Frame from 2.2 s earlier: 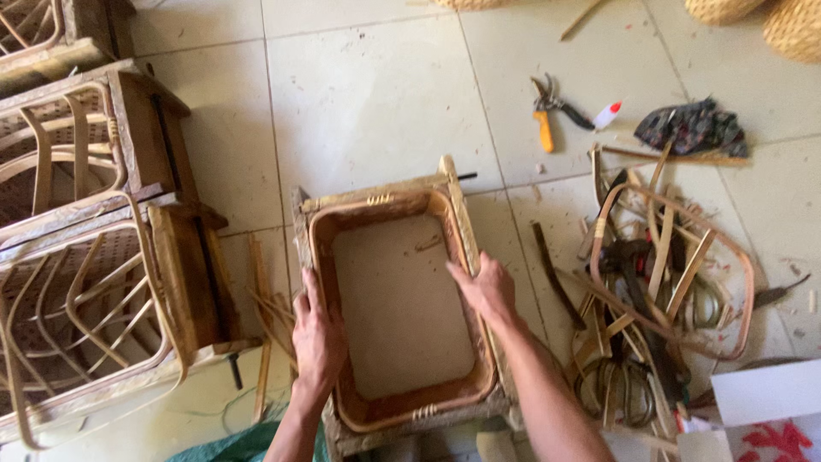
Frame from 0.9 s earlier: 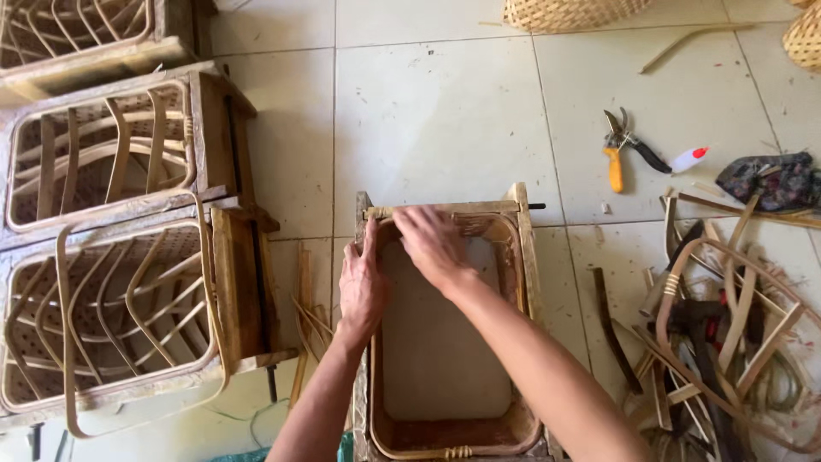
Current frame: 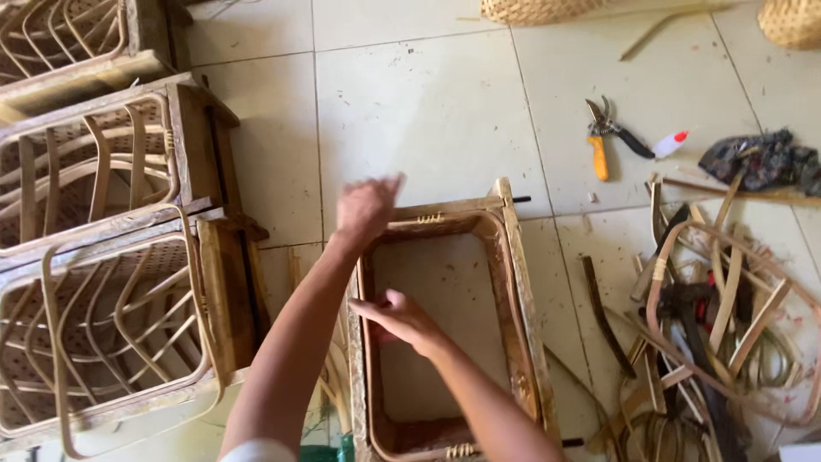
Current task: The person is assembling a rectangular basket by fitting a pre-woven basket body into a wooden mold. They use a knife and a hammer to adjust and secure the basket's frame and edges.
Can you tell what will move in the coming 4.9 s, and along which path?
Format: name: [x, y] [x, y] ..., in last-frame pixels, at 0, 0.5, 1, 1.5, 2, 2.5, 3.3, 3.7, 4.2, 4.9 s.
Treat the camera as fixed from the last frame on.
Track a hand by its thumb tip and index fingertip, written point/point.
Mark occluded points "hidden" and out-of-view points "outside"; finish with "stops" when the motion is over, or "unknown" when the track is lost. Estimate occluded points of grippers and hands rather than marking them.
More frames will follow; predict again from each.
rectangular wooden mold: [449, 336] [449, 336] [449, 336] [449, 336] [449, 336] [449, 336] [438, 311] [436, 334] [442, 319] [468, 208]
rectangular rattan rim hoop: [449, 336] [452, 326] [454, 321] [457, 327] [455, 339] [445, 336] [445, 336] [445, 336] [445, 318] [449, 300]
left hand: [386, 189]/[389, 184] [409, 195]/[389, 230] [410, 193]/[388, 229] [412, 196]/[396, 222] [379, 248]/[333, 220] [452, 232]/[420, 178] outside/[417, 421] [402, 434]/[388, 377] [333, 223]/[363, 231] [262, 259]/[335, 205]
right hand: [356, 307]/[373, 312] [361, 303]/[362, 304] [378, 280]/[383, 272] [420, 213]/[423, 223] [363, 347]/[394, 319] [489, 284]/[539, 258] [493, 305]/[530, 291] [570, 340]/[585, 314] [516, 182]/[491, 205] [688, 195]/[602, 187]

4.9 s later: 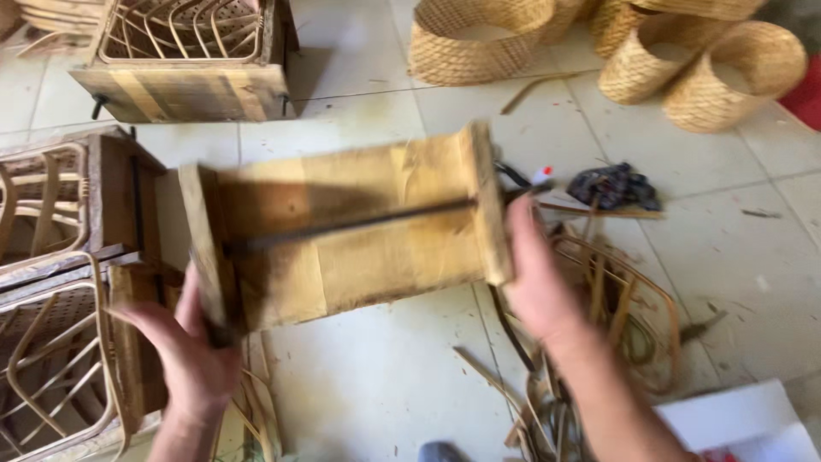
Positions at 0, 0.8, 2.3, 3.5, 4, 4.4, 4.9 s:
rectangular wooden mold: [349, 234] [339, 344] stops
rectangular rattan rim hoop: [613, 311] [613, 311] [297, 260] [392, 269] [386, 272] [391, 272] [386, 288]
left hand: [108, 312]/[215, 245] [278, 408]/[262, 392] [307, 322]/[332, 317] [346, 440]/[331, 398] [352, 439]/[336, 418] [355, 442]/[345, 411] outside/[336, 439]
right hand: [527, 205]/[471, 205] [527, 365]/[530, 355] outside/[534, 433] [451, 287]/[459, 289] [434, 257]/[443, 271] [433, 271]/[442, 278] [445, 288]/[444, 301]

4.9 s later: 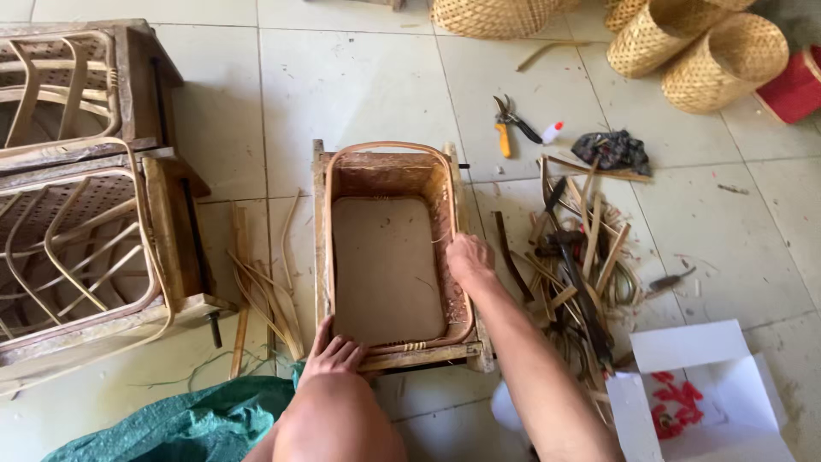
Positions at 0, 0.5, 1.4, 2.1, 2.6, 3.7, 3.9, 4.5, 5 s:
rectangular rattan rim hoop: [398, 248] [389, 262] [392, 270] [391, 281] [392, 275] [380, 282] [376, 285] [376, 279] [383, 276]
left hand: [371, 373]/[362, 344] [359, 390]/[356, 356] [340, 209]/[297, 176] [329, 206]/[285, 184] [315, 208]/[307, 210] [367, 194]/[392, 168] [371, 201]/[390, 173] [378, 216]/[400, 176] [385, 200]/[402, 166]
right hand: [458, 243]/[456, 255] [450, 250]/[455, 262] [360, 178]/[362, 176] [355, 187]/[361, 186] [363, 183]/[355, 176] [438, 205]/[442, 225] [442, 221]/[447, 195] [435, 216]/[446, 201] [441, 218]/[446, 191]

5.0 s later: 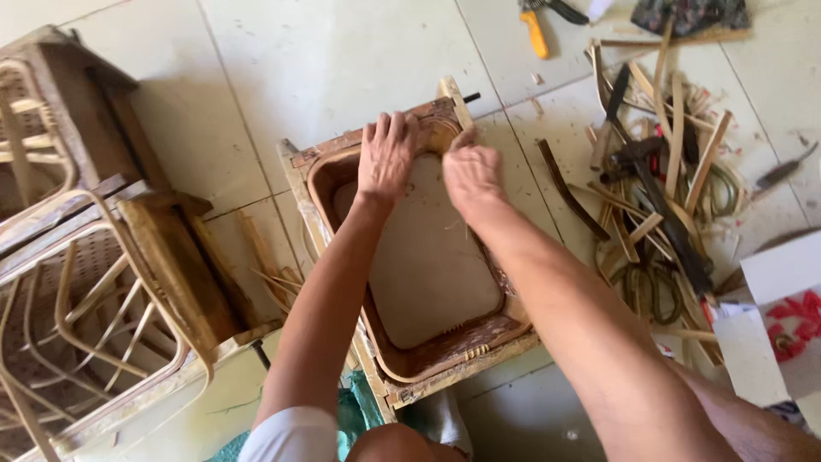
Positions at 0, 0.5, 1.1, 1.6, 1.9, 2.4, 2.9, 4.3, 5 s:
rectangular rattan rim hoop: [418, 248] [413, 248] [406, 259] [415, 256] [430, 253] [421, 264] [428, 251] [428, 255] [431, 240]
left hand: [398, 160]/[406, 112] [421, 410]/[401, 385] [407, 409]/[399, 385] [337, 361]/[316, 316] [373, 196]/[339, 150] [495, 215]/[492, 209] [379, 200]/[357, 146] [331, 123]/[322, 175] [355, 242]/[311, 200]
right hand: [471, 161]/[472, 123] [455, 188]/[493, 157] [449, 208]/[484, 192] [456, 194]/[487, 167] [335, 278]/[354, 255] [345, 292]/[338, 288] [478, 223]/[489, 215] [331, 268]/[347, 267] [464, 196]/[501, 168]

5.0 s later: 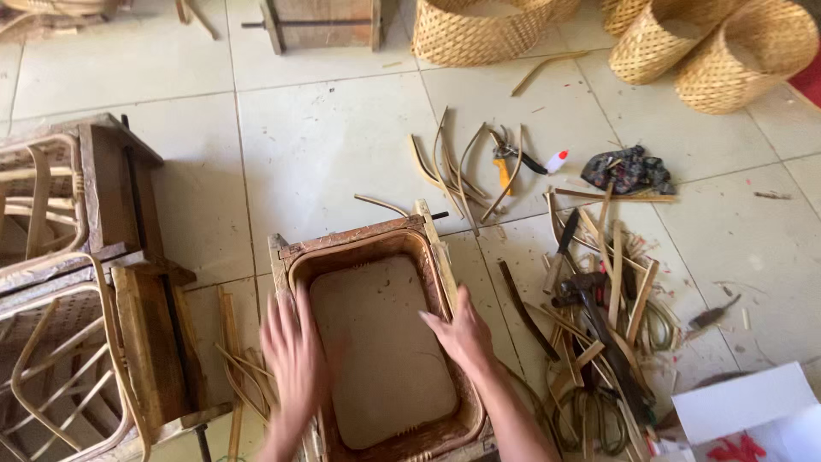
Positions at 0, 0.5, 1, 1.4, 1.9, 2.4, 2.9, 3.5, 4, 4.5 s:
rectangular wooden mold: [385, 346] [396, 335] [395, 318] [399, 325] stops
woven bamboo basket body: [667, 38] [667, 38] [667, 38] [667, 38] [667, 38] [667, 38] [678, 48] [705, 66] [645, 180] [568, 154]
left hand: [324, 329]/[292, 286] [328, 382]/[308, 332] [363, 314]/[329, 257] [538, 248]/[539, 239] [529, 240]/[527, 224] [541, 244]/[546, 216] [528, 249]/[529, 244] [535, 241]/[532, 213] [515, 218]/[514, 230] [420, 250]/[422, 237]
right hand: [430, 299]/[464, 278] [454, 292]/[468, 288] [464, 286]/[479, 265] [632, 233]/[645, 232] [562, 296]/[563, 275] [630, 157]/[633, 147] [636, 91]/[675, 58] [683, 108]/[693, 102] [632, 245]/[640, 241] [528, 286]/[519, 233]

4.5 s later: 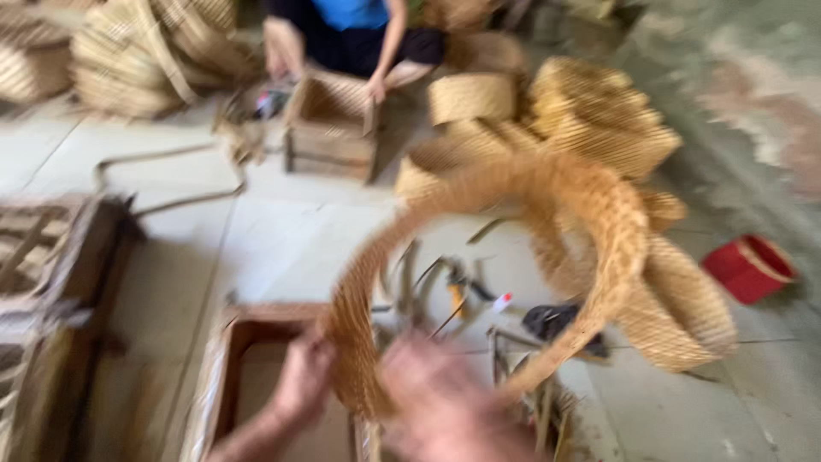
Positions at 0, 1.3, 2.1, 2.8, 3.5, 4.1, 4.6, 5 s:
woven bamboo basket body: [488, 285] [242, 288] [306, 307] [297, 382] [304, 424] [304, 414] [298, 412] [300, 424]
left hand: [335, 343]/[346, 328] [231, 290]/[250, 270] outside [316, 207]/[312, 168] [300, 316]/[307, 308] [266, 411]/[273, 410] outside outside
right hand: [416, 417]/[417, 357] [287, 292]/[291, 308] [309, 307]/[317, 323] [295, 372]/[309, 392] [305, 430]/[307, 448] [320, 395]/[327, 403] [307, 393]/[311, 413] [367, 419]/[367, 402]

